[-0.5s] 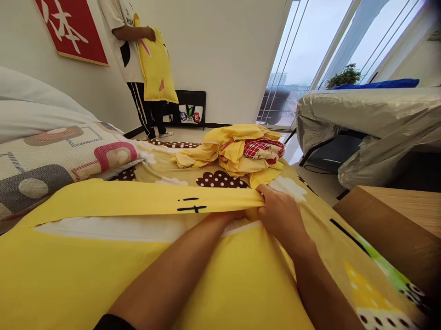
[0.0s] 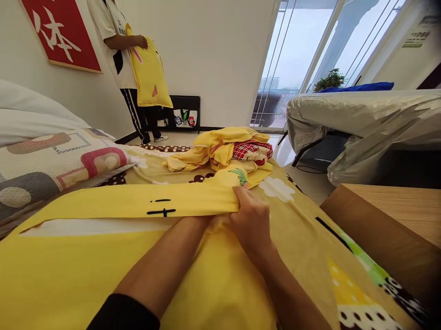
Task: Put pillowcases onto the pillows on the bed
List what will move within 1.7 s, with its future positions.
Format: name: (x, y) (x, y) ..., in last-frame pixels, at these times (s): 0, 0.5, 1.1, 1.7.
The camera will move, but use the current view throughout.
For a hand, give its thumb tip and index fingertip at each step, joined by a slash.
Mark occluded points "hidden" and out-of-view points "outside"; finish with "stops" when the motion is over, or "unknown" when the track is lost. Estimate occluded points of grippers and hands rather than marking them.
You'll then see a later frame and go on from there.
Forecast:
pillow in yellow pillowcase: (134, 246) (130, 250) (124, 261) (120, 260)
right hand: (238, 207)/(229, 200) (246, 202)/(233, 190) (245, 224)/(238, 229) (248, 178)/(245, 192)

